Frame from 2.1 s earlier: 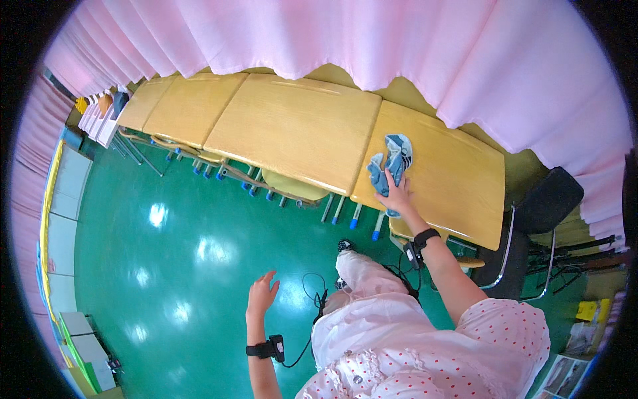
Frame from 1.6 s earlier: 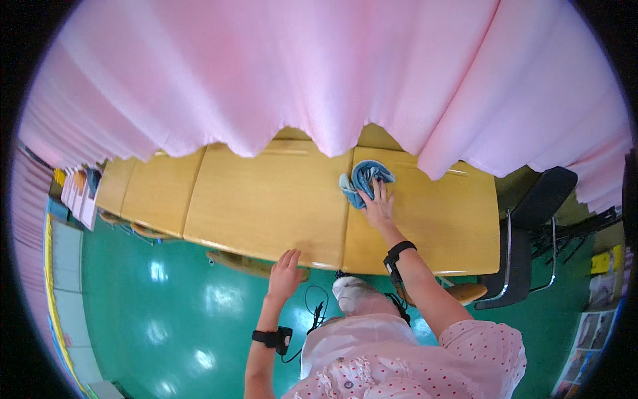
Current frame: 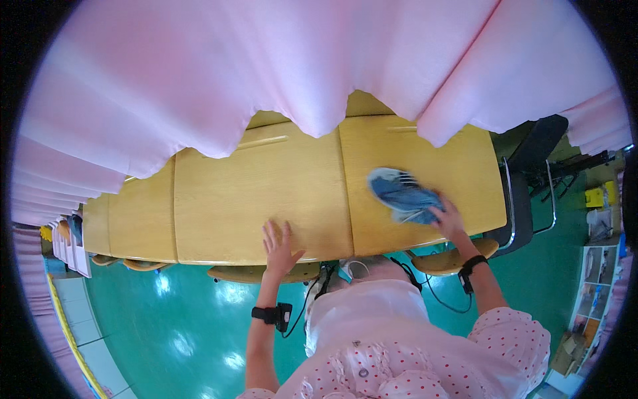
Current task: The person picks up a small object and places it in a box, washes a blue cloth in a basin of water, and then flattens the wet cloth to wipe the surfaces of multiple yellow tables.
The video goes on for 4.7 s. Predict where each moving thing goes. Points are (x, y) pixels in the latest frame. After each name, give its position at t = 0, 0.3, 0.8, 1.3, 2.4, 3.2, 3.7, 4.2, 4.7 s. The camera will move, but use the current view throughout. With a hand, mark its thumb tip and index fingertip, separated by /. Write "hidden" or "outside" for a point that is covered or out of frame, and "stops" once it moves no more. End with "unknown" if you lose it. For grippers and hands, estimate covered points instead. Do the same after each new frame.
blue cloth with bear print: (404, 196) (422, 195) (349, 154) (435, 163) (309, 222) (310, 224) (285, 242) (289, 220) (310, 212)
left hand: (305, 250)/(291, 220) (313, 246)/(288, 215) (314, 246)/(291, 215) (309, 246)/(288, 215) (259, 303)/(252, 290) (277, 236)/(274, 229) (284, 238)/(279, 232) (242, 218)/(251, 204) (256, 244)/(261, 237)
right hand: (429, 224)/(424, 205) (416, 247)/(411, 226) (361, 183)/(345, 166) (437, 186)/(447, 177) (335, 236)/(327, 217) (363, 224)/(360, 219) (318, 228)/(314, 191) (335, 214)/(344, 205) (363, 238)/(365, 233)

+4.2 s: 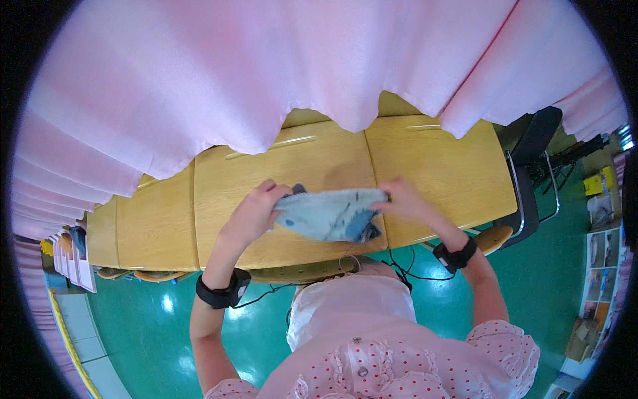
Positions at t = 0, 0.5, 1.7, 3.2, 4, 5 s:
blue cloth with bear print: (331, 213) (341, 210) (317, 229) (303, 216) (312, 223) (312, 228)
left hand: (279, 214)/(291, 195) (283, 249)/(288, 240) (295, 238)/(292, 213) (288, 226)/(276, 204) (248, 251)/(230, 232) unknown
right hand: (376, 207)/(384, 197) (397, 234)/(400, 228) (364, 251)/(351, 227) (341, 221)/(340, 203) (335, 219)/(359, 195) (313, 250)/(300, 233)

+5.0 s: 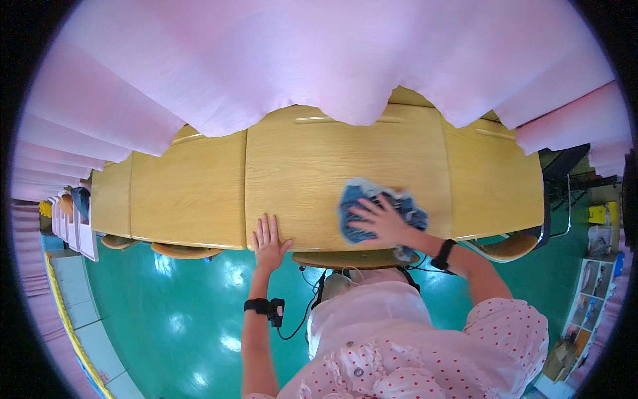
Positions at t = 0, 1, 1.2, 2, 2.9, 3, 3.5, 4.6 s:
blue cloth with bear print: (379, 212) (389, 145) (340, 137) (303, 209) (404, 277) (374, 259) (234, 201) (246, 150)
right hand: (376, 236)/(365, 216) (351, 138)/(347, 118) (304, 139)/(296, 122) (320, 248)/(302, 249) (409, 268)/(413, 254) (375, 260)/(380, 240) (238, 233)/(230, 205) (243, 184)/(242, 163)

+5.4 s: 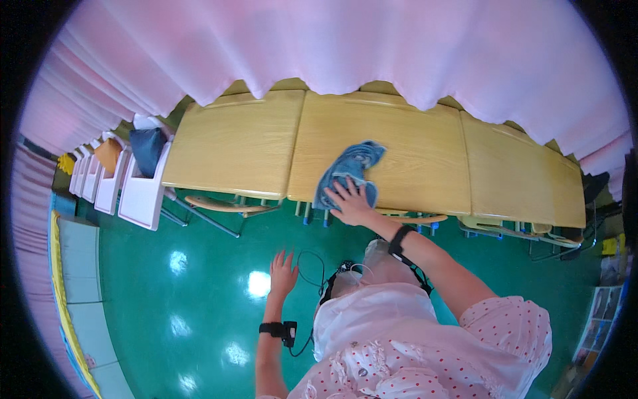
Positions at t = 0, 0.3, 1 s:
blue cloth with bear print: (348, 175) (320, 170) (431, 156)
left hand: (295, 271)/(290, 257) (287, 278)/(282, 265) (323, 205)/(320, 184)
right hand: (327, 212)/(321, 191) (318, 191)/(307, 181) (443, 195)/(439, 177)

